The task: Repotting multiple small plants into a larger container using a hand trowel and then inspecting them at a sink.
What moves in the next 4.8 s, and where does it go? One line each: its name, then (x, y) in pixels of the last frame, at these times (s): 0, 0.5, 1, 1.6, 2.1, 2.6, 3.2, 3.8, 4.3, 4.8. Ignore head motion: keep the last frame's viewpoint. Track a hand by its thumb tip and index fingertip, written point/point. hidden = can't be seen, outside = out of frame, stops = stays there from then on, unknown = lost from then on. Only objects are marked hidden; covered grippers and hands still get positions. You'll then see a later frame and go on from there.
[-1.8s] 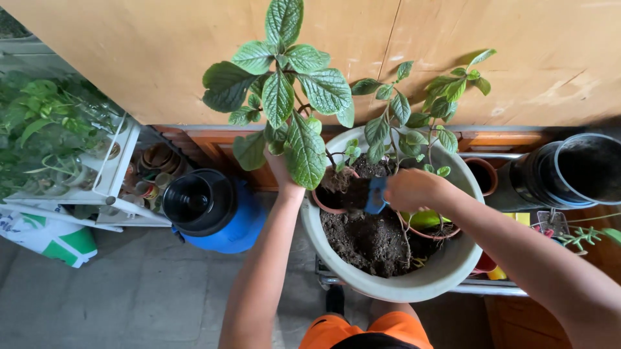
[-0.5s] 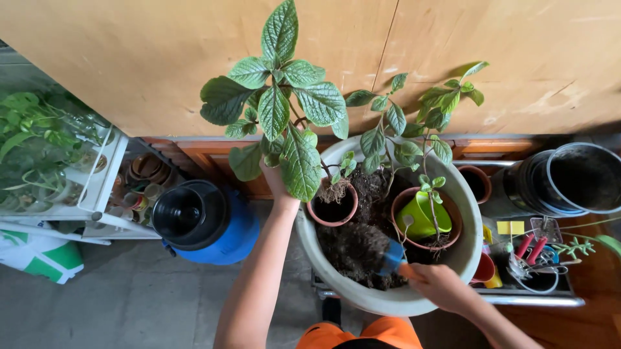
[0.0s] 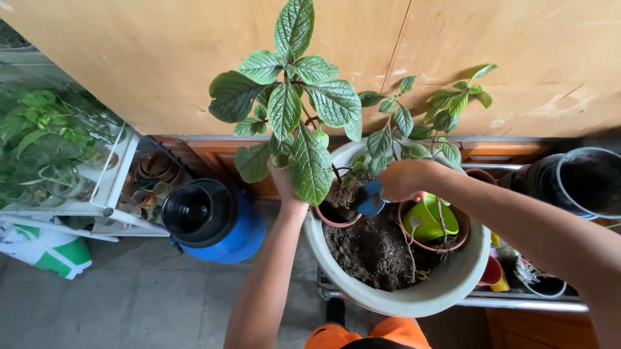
blue hand trowel with orange handle: (374, 198) (420, 244) (384, 256) (373, 251) stops
plant with large textured green leaves: (291, 109) (320, 141) (315, 151) (275, 115) (298, 135) (310, 153) (311, 163) (318, 168) (313, 170) (319, 171)
left hand: (304, 158)/(306, 159) (323, 163)/(324, 164) (323, 172)/(323, 172) (295, 157)/(295, 157) (313, 167)/(312, 166) (321, 170)/(319, 168) (322, 179)/(319, 176) (320, 183)/(317, 180) (312, 180)/(314, 175) (325, 187)/(320, 179)
right hand: (388, 194)/(408, 202) (429, 247)/(460, 266) (406, 271)/(400, 272) (328, 214)/(338, 220) (336, 226)/(338, 225) (352, 230)/(350, 219) (326, 214)/(334, 210) (319, 208)/(329, 189) (327, 219)/(336, 200) (338, 229)/(345, 206)

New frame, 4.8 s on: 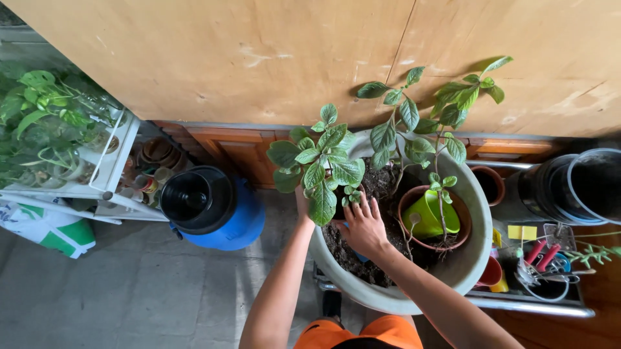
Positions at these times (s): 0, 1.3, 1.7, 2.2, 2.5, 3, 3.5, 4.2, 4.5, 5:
blue hand trowel with orange handle: (364, 258) (365, 244) (365, 246) (387, 259) (371, 241) (384, 260) (357, 252) (410, 250) (402, 210) (405, 209)
left hand: (325, 180)/(320, 172) (316, 176)/(323, 173) (318, 171)/(323, 169) (322, 171)/(326, 170) (324, 169)/(328, 168) (321, 170)/(326, 170) (319, 176)/(324, 177) (316, 177)/(320, 179) (316, 178)/(329, 182) (331, 160)/(339, 165)
right hand: (336, 225)/(345, 202) (369, 260)/(368, 263) (381, 262)/(373, 263) (404, 274)/(412, 277) (384, 243)/(401, 256) (401, 254)/(416, 271) (363, 265)/(368, 266) (432, 265)/(429, 259) (426, 212)/(441, 221) (430, 219)/(452, 230)

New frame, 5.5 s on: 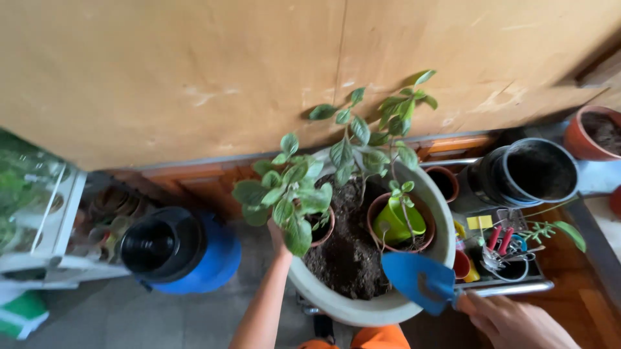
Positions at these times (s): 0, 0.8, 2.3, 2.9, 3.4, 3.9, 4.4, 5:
blue hand trowel with orange handle: (439, 290) (333, 269) (363, 300) (342, 279) (375, 297) (364, 288) (348, 293) (338, 314)
plant with large textured green leaves: (288, 193) (299, 185) (306, 185) (300, 187) (302, 181) (301, 184) (300, 180) (281, 194)
left hand: (306, 191)/(313, 193) (301, 190)/(306, 192) (300, 194)/(304, 196) (295, 197)/(299, 198) (295, 189)/(299, 189) (295, 190)/(300, 189) (289, 185)/(295, 183) (281, 198)/(289, 195)
right hand: (474, 319)/(465, 304) (349, 277)/(347, 274) (392, 276)/(394, 282) (356, 276)/(359, 279) (400, 277)/(402, 275) (392, 237)/(399, 241) (352, 286)/(355, 284) (314, 245)/(317, 235)

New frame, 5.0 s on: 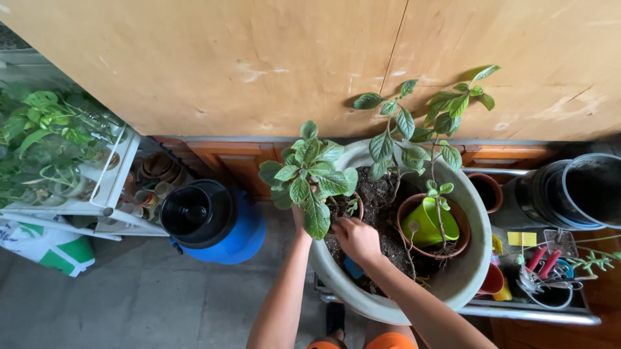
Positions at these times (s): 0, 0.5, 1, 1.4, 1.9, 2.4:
plant with large textured green leaves: (309, 176) (327, 170) (329, 180) (322, 188) (327, 196) (322, 181)
left hand: (309, 180)/(316, 179) (315, 176)/(324, 180) (326, 196)/(324, 190) (326, 199)/(325, 197) (338, 204)/(335, 203) (317, 191)/(322, 195)
right hand: (335, 227)/(339, 218) (354, 207)/(360, 203) (317, 241)/(335, 211) (321, 239)/(332, 210) (324, 245)/(333, 225) (328, 238)/(336, 221)

